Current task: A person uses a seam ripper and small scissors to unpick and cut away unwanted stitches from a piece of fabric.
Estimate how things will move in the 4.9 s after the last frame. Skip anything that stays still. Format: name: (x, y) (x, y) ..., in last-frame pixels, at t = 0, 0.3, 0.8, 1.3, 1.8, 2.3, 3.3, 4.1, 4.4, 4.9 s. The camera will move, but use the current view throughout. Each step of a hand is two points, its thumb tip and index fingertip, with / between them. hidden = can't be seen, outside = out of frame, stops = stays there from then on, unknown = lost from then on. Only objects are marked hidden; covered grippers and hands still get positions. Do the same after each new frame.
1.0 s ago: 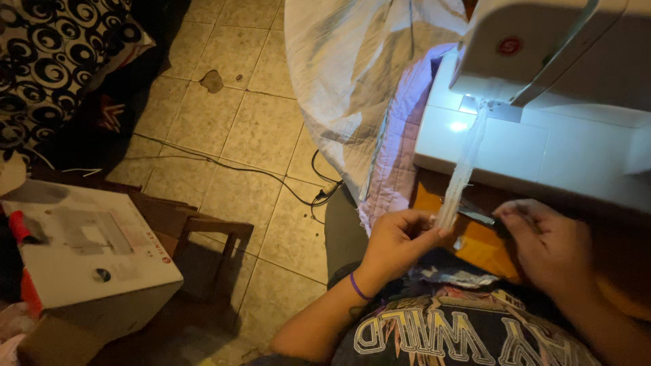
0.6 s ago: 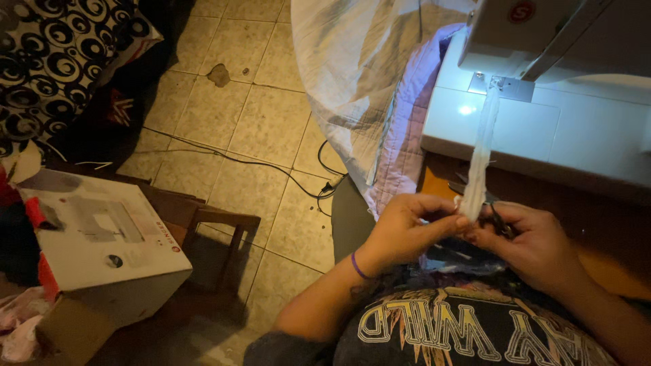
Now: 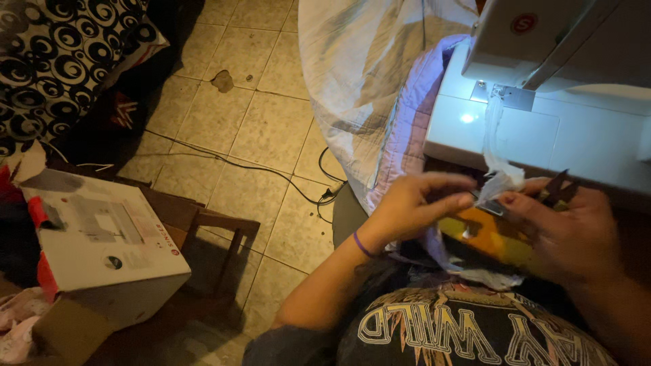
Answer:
white fabric strip: (495, 158) (513, 148) (487, 150) (483, 154) (482, 157) (485, 153) (488, 153) (498, 159) stops
small thread snips: (555, 195) (594, 170) (559, 170) (553, 194) (549, 193) (539, 205) (515, 217) (508, 231) stops
left hand: (470, 203)/(476, 189) (451, 225)/(455, 218) (486, 213)/(503, 202) (484, 191)/(485, 187) (470, 196)/(476, 192) (485, 209)/(486, 188) (486, 225)/(494, 201) (495, 237)/(508, 214) stops
right hand: (508, 197)/(509, 194) (536, 169)/(543, 165) (511, 171)/(524, 170) (509, 198)/(516, 195) (508, 208)/(508, 201) (503, 216)/(502, 215) (522, 207)/(530, 222) (516, 226)/(547, 232) (519, 224)/(533, 233) (518, 222)/(540, 244)

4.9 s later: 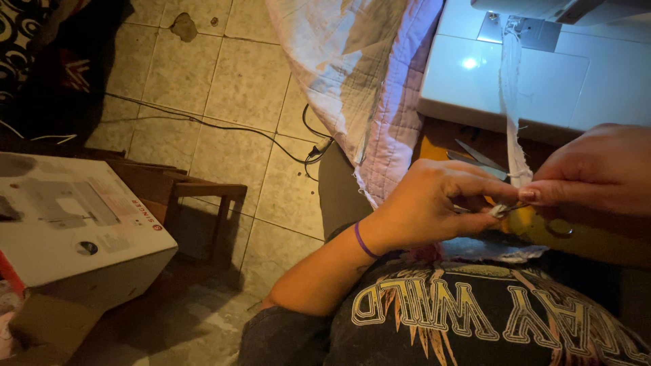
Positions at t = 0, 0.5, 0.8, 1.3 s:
white fabric strip: (512, 124) (513, 127) (509, 125) (498, 109)
small thread snips: (517, 205) (518, 209) (518, 210) (546, 176)
left hand: (504, 220)/(518, 197) (503, 227)/(516, 204) (497, 217)/(516, 199) (488, 214)/(500, 173)
right hand: (528, 196)/(550, 218) (526, 201)/(552, 222) (523, 204)/(549, 230) (502, 185)/(506, 183)

